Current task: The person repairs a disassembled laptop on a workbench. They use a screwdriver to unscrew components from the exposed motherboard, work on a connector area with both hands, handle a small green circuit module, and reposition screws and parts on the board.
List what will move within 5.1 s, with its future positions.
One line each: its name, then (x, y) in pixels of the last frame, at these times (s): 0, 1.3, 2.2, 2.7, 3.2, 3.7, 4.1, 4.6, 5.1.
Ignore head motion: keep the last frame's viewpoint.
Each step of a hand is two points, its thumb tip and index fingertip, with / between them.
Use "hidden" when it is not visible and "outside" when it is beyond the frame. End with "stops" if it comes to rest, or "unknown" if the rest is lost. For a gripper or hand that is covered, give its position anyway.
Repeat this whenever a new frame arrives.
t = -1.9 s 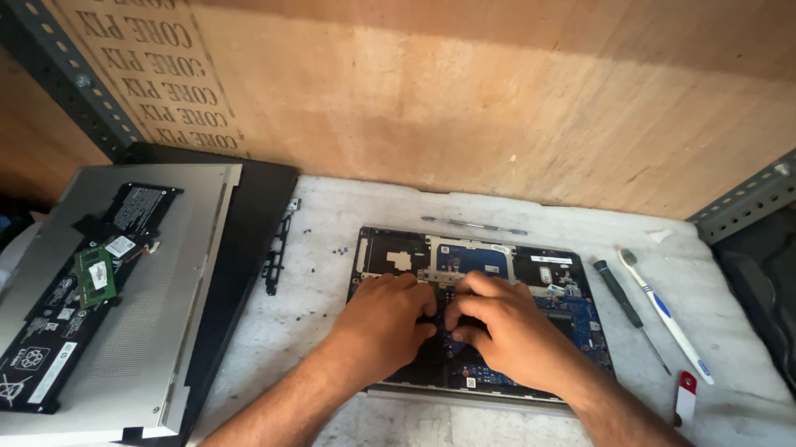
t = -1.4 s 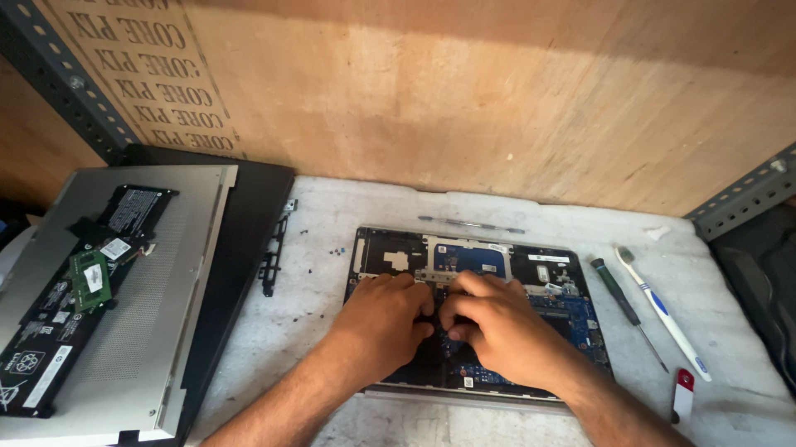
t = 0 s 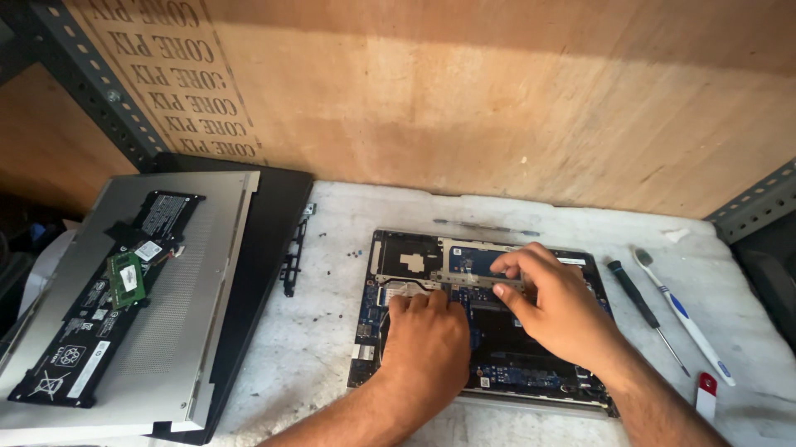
left hand: (447, 345)/(447, 329) (448, 318)/(443, 320) (446, 318)/(441, 320) outside/(500, 435) (546, 446)/(521, 419) (510, 375)/(499, 351) (507, 351)/(502, 334) (394, 252)/(368, 253) (398, 235)/(380, 244)
right hand: (495, 289)/(497, 268) (473, 339)/(471, 330) (488, 322)/(476, 316) (584, 249)/(584, 240) (565, 337)/(557, 327) (563, 375)/(563, 342) (564, 319)/(567, 306) (578, 273)/(600, 265) (596, 267)/(607, 240)

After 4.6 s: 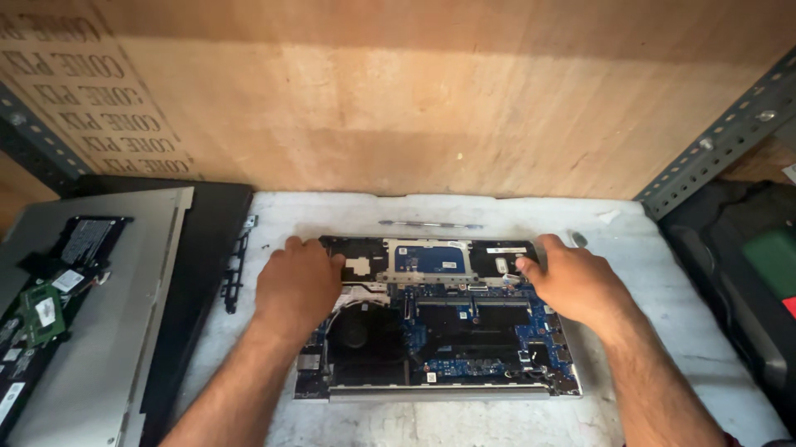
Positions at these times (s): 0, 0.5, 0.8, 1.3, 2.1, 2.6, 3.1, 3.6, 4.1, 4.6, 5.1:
green-handled screwdriver: (560, 276) (560, 276) (560, 276) (560, 276) (560, 276) (560, 276) (586, 288) (562, 273) (522, 249) (449, 303) (431, 314)
left hand: (342, 258)/(315, 261) (343, 240)/(327, 251) (342, 235)/(332, 247) (330, 248)/(329, 244) (338, 298)/(328, 272) (340, 303)/(335, 291) (252, 260)/(265, 245) (240, 243)/(248, 245) (278, 229)/(281, 234) (288, 235)/(287, 239) (284, 233)/(277, 235)
right hand: (521, 261)/(543, 252) (537, 254)/(547, 227) (539, 251)/(551, 227) (530, 233)/(542, 221) (508, 248)/(511, 243) (601, 221)/(600, 220) (563, 278)/(578, 269) (545, 265)/(555, 260) (556, 249)/(566, 239) (491, 285)/(521, 232) (475, 302)/(499, 248)

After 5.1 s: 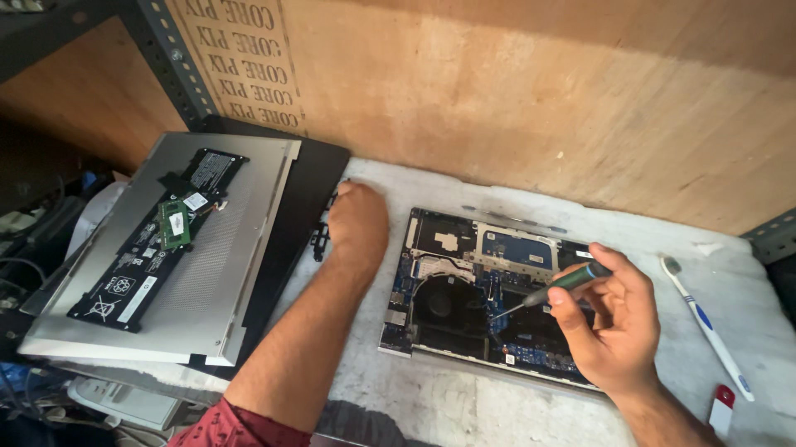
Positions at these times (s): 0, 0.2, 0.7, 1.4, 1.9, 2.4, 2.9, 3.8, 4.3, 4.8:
green-handled screwdriver: (552, 291) (556, 295) (570, 280) (619, 266) (619, 264) (623, 257) (629, 251) (635, 257) (629, 262) (567, 278)
tiny screw: hidden hidden hidden (485, 278) (492, 281) (499, 287) (506, 268) (504, 260) (502, 289) (499, 315)
left hand: (364, 201)/(356, 202) (387, 207)/(380, 202) (471, 263)/(472, 276) (477, 271)/(479, 288) (484, 279)/(480, 294) (494, 285)/(486, 297) (495, 266)/(498, 273) (496, 251)/(496, 273) (474, 234)/(475, 264) (459, 299)/(442, 289)
right hand: (556, 301)/(595, 252) (551, 302)/(590, 254) (568, 298)/(618, 250) (594, 292)/(662, 272) (593, 290)/(649, 251) (608, 280)/(657, 243) (603, 276)/(673, 252) (598, 283)/(670, 276) (593, 287)/(669, 257) (544, 308)/(600, 266)

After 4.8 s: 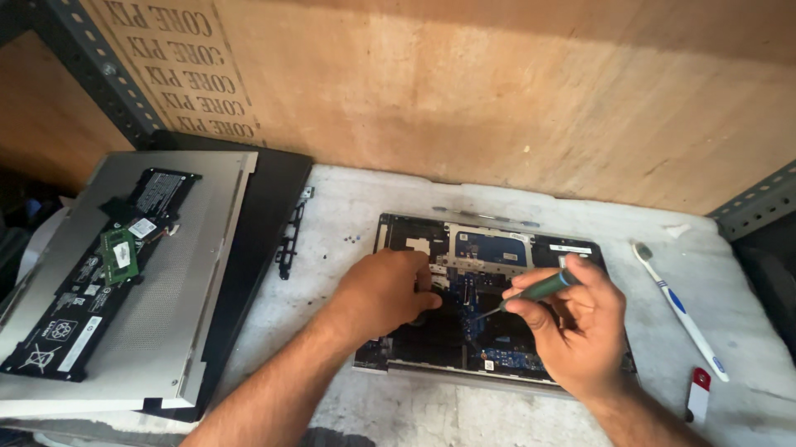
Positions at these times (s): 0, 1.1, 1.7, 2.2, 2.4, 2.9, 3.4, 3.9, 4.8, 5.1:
green-handled screwdriver: (527, 296) (510, 297) (490, 294) (493, 285) (497, 289) (494, 278) (491, 290) (494, 293) (506, 295) (495, 294)
left hand: (435, 305)/(417, 296) (437, 303)/(420, 295) (467, 323)/(460, 303) (483, 313)/(465, 307) (483, 322)/(471, 306) (492, 313)/(484, 303) (482, 311)/(481, 302) (450, 275)/(463, 274) (436, 273)/(443, 273) (450, 282)/(441, 289)
right hand: (520, 308)/(571, 262) (500, 312)/(536, 263) (481, 312)/(500, 260) (495, 305)/(506, 252) (488, 303)/(508, 249) (490, 297)/(501, 243) (506, 304)/(509, 258) (510, 296)/(509, 257) (490, 307)/(527, 264) (496, 307)/(524, 262)

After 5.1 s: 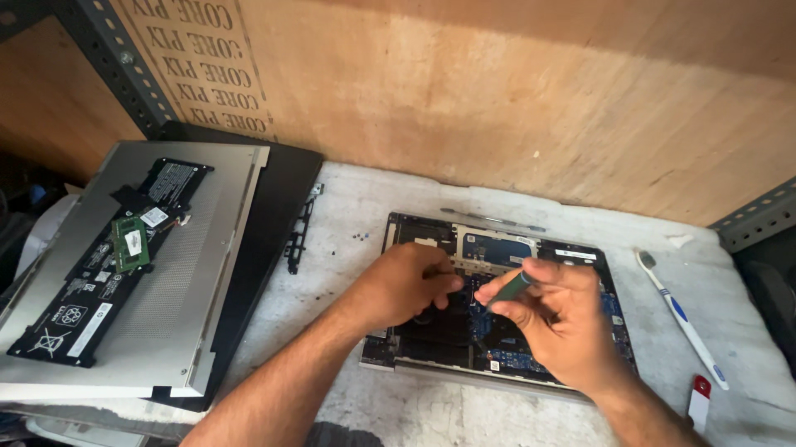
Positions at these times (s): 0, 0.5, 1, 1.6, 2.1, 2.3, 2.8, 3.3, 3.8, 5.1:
green-handled screwdriver: (502, 296) (512, 290) (563, 271) (565, 271) (555, 270) (519, 279) (441, 292) (434, 299) (427, 302) (441, 297)
tiny screw: hidden hidden (476, 285) (483, 294) (473, 303) (450, 321) (401, 329) (399, 329) hidden hidden
left hand: (457, 283)/(448, 289) (448, 287)/(462, 285) (465, 292)/(466, 288) (475, 301)/(474, 291) (439, 301)/(441, 274) (410, 323)/(417, 278) (403, 315)/(407, 260) (404, 315)/(407, 264) (402, 321)/(413, 283) (432, 321)/(442, 273)
right hand: (503, 309)/(533, 265) (506, 306)/(549, 254) (548, 279)/(630, 251) (546, 285)/(634, 246) (538, 281)/(618, 234) (506, 296)/(570, 235) (437, 308)/(469, 247) (434, 317)/(465, 264) (424, 323)/(447, 275) (437, 307)/(457, 269)

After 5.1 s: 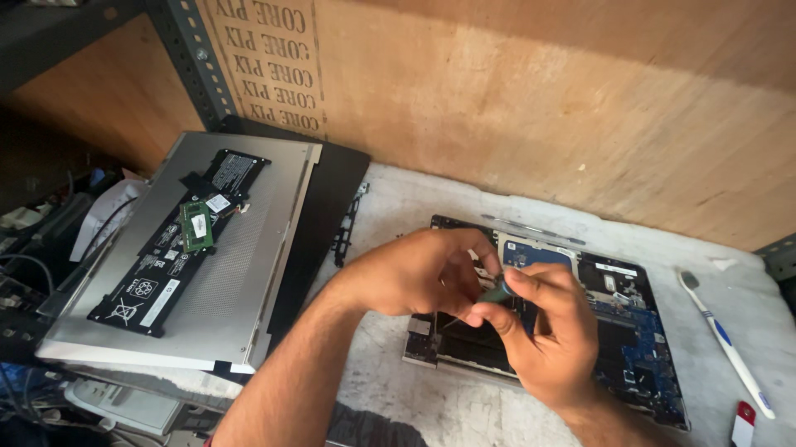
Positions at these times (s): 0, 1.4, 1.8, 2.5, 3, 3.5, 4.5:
green-handled screwdriver: (489, 299) (485, 302) (486, 296) (489, 296) (471, 306) (517, 275) (560, 262)
left hand: (479, 322)/(489, 276) (478, 327)/(484, 293) (479, 323)/(483, 291) (475, 323)/(498, 285) (429, 226)/(439, 216) (414, 261)/(423, 259) (514, 290)/(512, 268)
right hand: (485, 309)/(509, 272) (481, 315)/(500, 278) (485, 310)/(502, 276) (480, 312)/(503, 279) (476, 313)/(493, 280) (515, 282)/(564, 241) (557, 266)/(612, 219)

